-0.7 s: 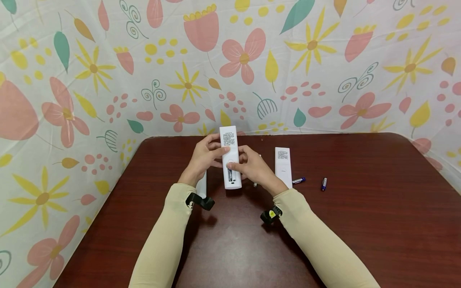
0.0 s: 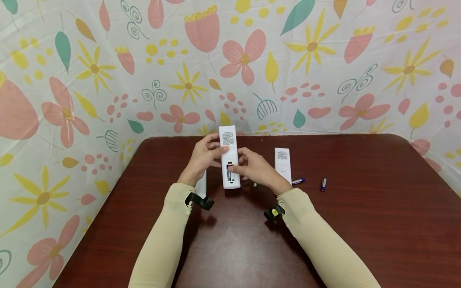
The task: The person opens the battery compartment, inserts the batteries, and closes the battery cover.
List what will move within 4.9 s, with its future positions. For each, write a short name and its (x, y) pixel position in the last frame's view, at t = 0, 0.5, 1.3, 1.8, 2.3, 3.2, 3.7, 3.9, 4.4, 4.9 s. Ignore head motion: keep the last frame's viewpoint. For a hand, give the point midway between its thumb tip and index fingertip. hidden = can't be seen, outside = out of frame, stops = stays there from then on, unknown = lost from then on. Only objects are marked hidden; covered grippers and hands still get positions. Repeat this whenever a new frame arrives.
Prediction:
blue and silver battery: (255, 184) (255, 184) (255, 184) (255, 182) (255, 180) (254, 176) (249, 171) (246, 170) (238, 170) (232, 169)
right hand: (238, 161) (245, 164) (262, 171) (263, 184) (261, 181) (260, 171) (255, 166) (251, 165) (244, 166) (239, 168)

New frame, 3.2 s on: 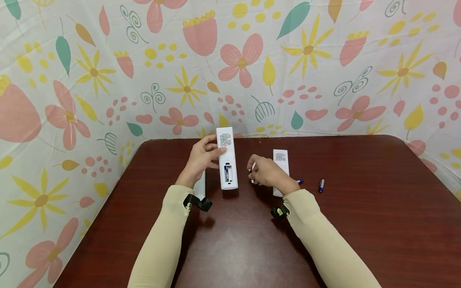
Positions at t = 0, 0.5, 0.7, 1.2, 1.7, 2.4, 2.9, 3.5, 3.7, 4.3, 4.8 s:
blue and silver battery: (252, 178) (247, 172) (244, 171) (237, 171) (230, 170) stops
right hand: (258, 172) (253, 167) (249, 166) (242, 167) (237, 169) (236, 169) (236, 175) (238, 168) (239, 159) stops

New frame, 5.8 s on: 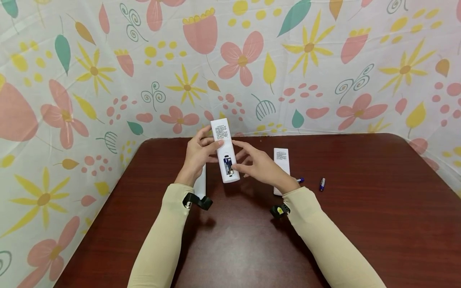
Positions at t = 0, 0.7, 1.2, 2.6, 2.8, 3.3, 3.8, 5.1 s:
white battery cover: (257, 160) (257, 160) (257, 163) (256, 164) (255, 164) (255, 165) (251, 157) (235, 164)
right hand: (240, 154) (258, 154) (262, 158) (262, 165) (261, 166) (260, 162) (256, 152) (242, 159)

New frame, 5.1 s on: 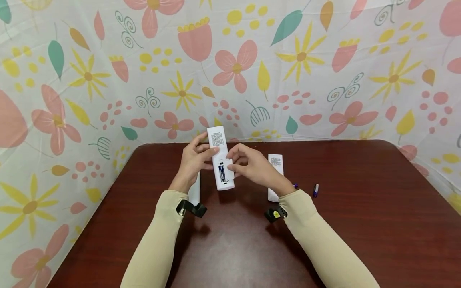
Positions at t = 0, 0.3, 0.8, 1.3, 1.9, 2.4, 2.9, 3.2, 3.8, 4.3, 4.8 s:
white remote control: (220, 158) (221, 158) (221, 158) (221, 159) (221, 159) (222, 159) (223, 160) (223, 160) (224, 160) (225, 164) (228, 171)
white battery cover: (228, 170) (225, 172) (224, 174) (224, 174) (224, 174) (225, 174) (226, 176) (226, 176) (226, 176) (227, 179) (229, 184)
left hand: (221, 139) (221, 139) (222, 140) (222, 140) (222, 141) (223, 140) (223, 139) (223, 138) (224, 138) (225, 144) (230, 153)
right hand: (236, 164) (233, 167) (232, 168) (232, 167) (233, 169) (233, 152) (233, 151) (234, 151) (234, 151) (234, 157) (237, 166)

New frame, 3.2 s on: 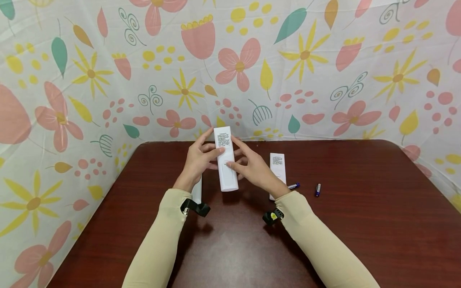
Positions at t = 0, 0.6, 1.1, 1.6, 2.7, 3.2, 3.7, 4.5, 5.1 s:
white remote control: (225, 158) (226, 159) (227, 163) (230, 169) (231, 178) stops
white battery cover: (228, 174) (228, 175) (229, 178) (231, 183) (230, 190) stops
left hand: (226, 137) (226, 137) (227, 143) (232, 152) (235, 163) (234, 164) (234, 164) (244, 153) (260, 153)
right hand: (236, 150) (236, 150) (236, 155) (239, 165) (240, 173) (239, 174) (239, 174) (249, 167) (271, 163)

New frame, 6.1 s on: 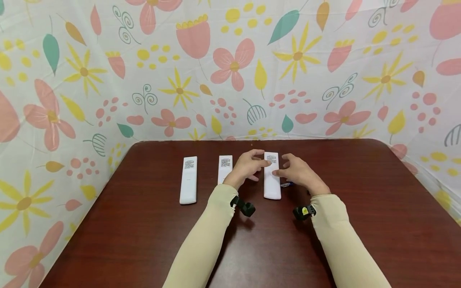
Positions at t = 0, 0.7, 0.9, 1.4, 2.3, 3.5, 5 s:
white remote control: (272, 175) (271, 174) (270, 174) (268, 169) (263, 165) (262, 166) (259, 162)
white battery cover: (272, 185) (271, 185) (271, 185) (269, 181) (265, 179) (264, 179) (262, 175)
left hand: (275, 156) (273, 157) (270, 156) (269, 151) (264, 145) (264, 143) (260, 142)
right hand: (286, 164) (280, 166) (279, 165) (277, 160) (274, 169) (272, 174) (269, 168)

